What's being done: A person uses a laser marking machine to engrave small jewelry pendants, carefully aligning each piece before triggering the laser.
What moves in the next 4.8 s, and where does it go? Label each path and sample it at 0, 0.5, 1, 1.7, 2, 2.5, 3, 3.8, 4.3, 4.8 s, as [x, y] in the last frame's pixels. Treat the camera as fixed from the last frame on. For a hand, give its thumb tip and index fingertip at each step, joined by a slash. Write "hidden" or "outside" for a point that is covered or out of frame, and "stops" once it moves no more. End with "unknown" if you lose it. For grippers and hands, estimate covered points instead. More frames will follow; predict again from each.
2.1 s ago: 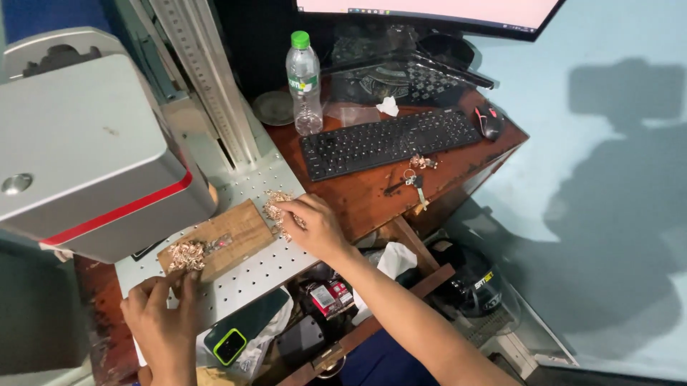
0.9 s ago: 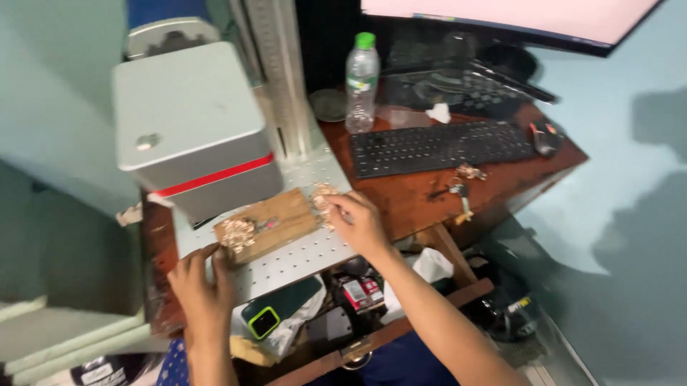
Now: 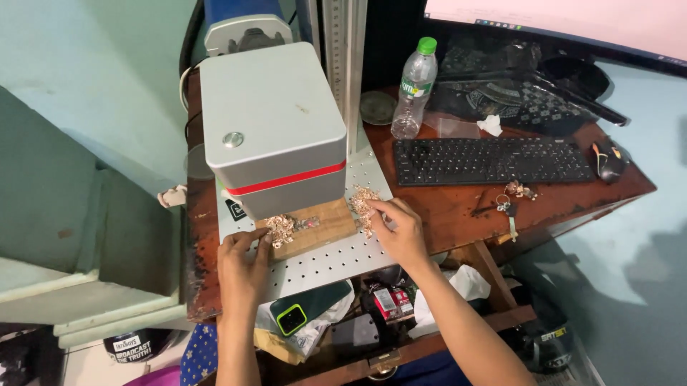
small rose-gold pendant: hidden [371, 232] [301, 241] [311, 246] [315, 249] [313, 243] [307, 242] [305, 244] [303, 227] [305, 223]
left hand: [268, 239]/[267, 230] [277, 228]/[277, 222] [300, 250]/[301, 243] [308, 257]/[310, 245] [317, 263]/[314, 248] [316, 255]/[313, 239] [307, 248]/[308, 245] [297, 246]/[305, 243] [242, 231]/[250, 225] [239, 231]/[248, 225]
right hand: [373, 212]/[366, 202] [348, 221]/[339, 213] [306, 249]/[300, 242] [315, 247]/[310, 246] [318, 250]/[315, 248] [319, 244]/[316, 244] [314, 242]/[310, 238] [314, 242]/[310, 238] [308, 232]/[308, 227] [308, 234]/[310, 229]

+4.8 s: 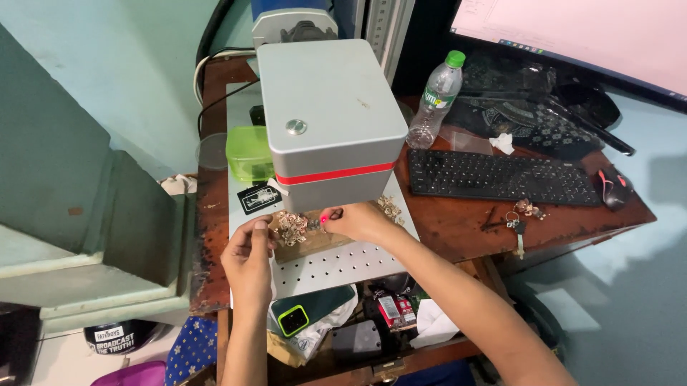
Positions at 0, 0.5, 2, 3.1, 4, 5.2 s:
left hand: [260, 223]/[269, 218] [261, 223]/[268, 218] [292, 264]/[270, 241] stops
right hand: [326, 233]/[327, 228] [322, 222]/[323, 221] [370, 241]/[366, 217] [373, 239]/[368, 219] [373, 239]/[369, 219] [366, 230]/[364, 210]

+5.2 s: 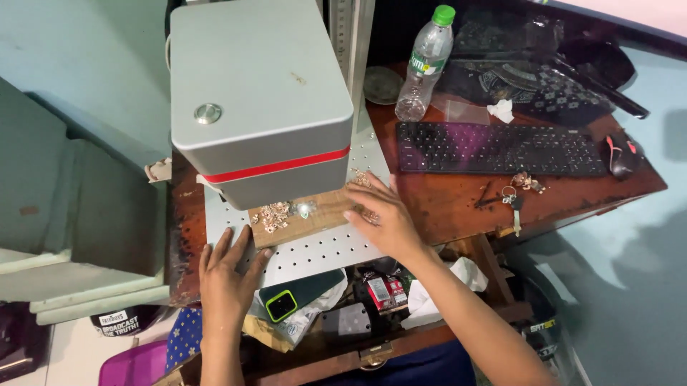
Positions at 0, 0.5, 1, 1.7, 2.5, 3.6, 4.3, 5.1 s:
small rose-gold pendant: [304, 209] [302, 209] [295, 228] [283, 260] [305, 271] [296, 263] [295, 261] [298, 209]
left hand: [270, 253]/[248, 228] [268, 254]/[246, 227] [268, 254]/[245, 227] [280, 268]/[283, 256] [304, 280]/[306, 270] [294, 269]/[294, 257] [290, 269]/[289, 260] [238, 278]/[243, 272]
right hand: [346, 216]/[343, 195] [310, 210]/[312, 209] [300, 230]/[296, 221] [290, 256]/[289, 252] [309, 278]/[304, 264] [298, 270]/[296, 257] [302, 261]/[299, 261] [305, 208]/[315, 216]

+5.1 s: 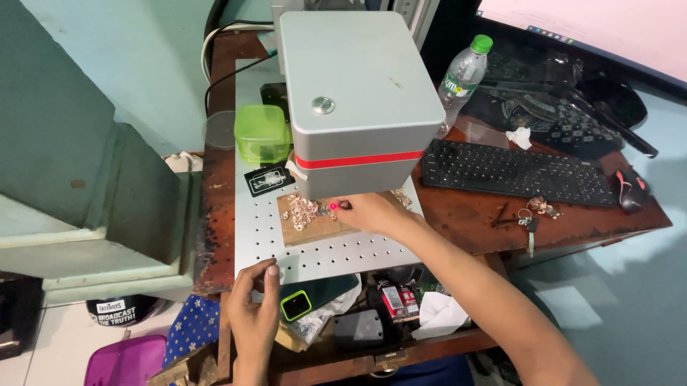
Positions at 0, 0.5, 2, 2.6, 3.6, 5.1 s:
left hand: [274, 270]/[276, 265] [273, 270]/[276, 263] [297, 253]/[274, 228] [297, 253]/[275, 228] [295, 247]/[279, 225] [285, 241]/[272, 225]
right hand: [338, 210]/[348, 218] [334, 197]/[331, 197] [329, 237]/[327, 214] [328, 242]/[331, 214] [368, 234]/[372, 219] [366, 249]/[369, 202]

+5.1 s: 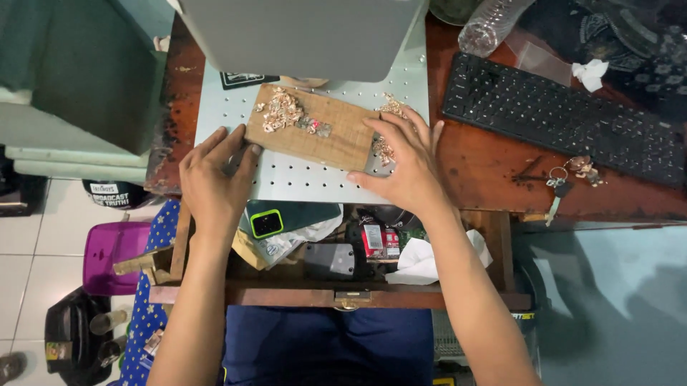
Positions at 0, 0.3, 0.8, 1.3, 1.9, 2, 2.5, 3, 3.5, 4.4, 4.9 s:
small rose-gold pendant: [313, 127] [313, 127] [313, 127] [313, 127] [313, 127] [313, 127] [313, 127] [316, 123] [316, 121] [297, 219] [317, 323]
left hand: [255, 151]/[241, 128] [255, 147]/[241, 125] [257, 144]/[242, 121] [258, 143]/[243, 121] [258, 149]/[239, 122] [253, 152]/[237, 125] [232, 159]/[228, 127] [227, 158]/[224, 127] [256, 162]/[254, 131] [301, 229]/[309, 218] [309, 308]/[327, 320]
right hand: [350, 179]/[366, 122] [349, 182]/[367, 123] [348, 180]/[368, 123] [347, 181]/[369, 123] [353, 185]/[380, 115] [355, 183]/[382, 115] [367, 161]/[382, 117] [328, 124]/[316, 115] [318, 119]/[318, 125] [305, 221]/[316, 215] [339, 301]/[334, 306]

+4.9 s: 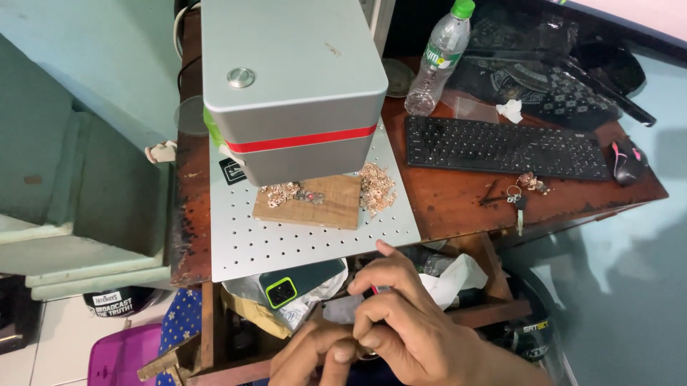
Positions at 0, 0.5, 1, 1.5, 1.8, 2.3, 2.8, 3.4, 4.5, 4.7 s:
small rose-gold pendant: [357, 346] [361, 352] [374, 372] [371, 362] [370, 365] [365, 346] hidden hidden hidden hidden
left hand: [348, 337]/[362, 347] [350, 346]/[367, 362] [373, 359]/[370, 349] [368, 358]/[373, 344] [372, 358]/[376, 343] [369, 361]/[365, 328] [325, 277]/[333, 264] [271, 230]/[245, 206] [267, 208]/[261, 204] [261, 208]/[259, 205]
right hand: [370, 324]/[366, 332] [376, 350]/[362, 344] [376, 381]/[369, 347] [372, 355]/[366, 339] [374, 348]/[365, 341] [371, 334]/[359, 328] [352, 264]/[352, 257] [356, 228]/[363, 203] [305, 202]/[301, 191] [311, 200]/[306, 191]

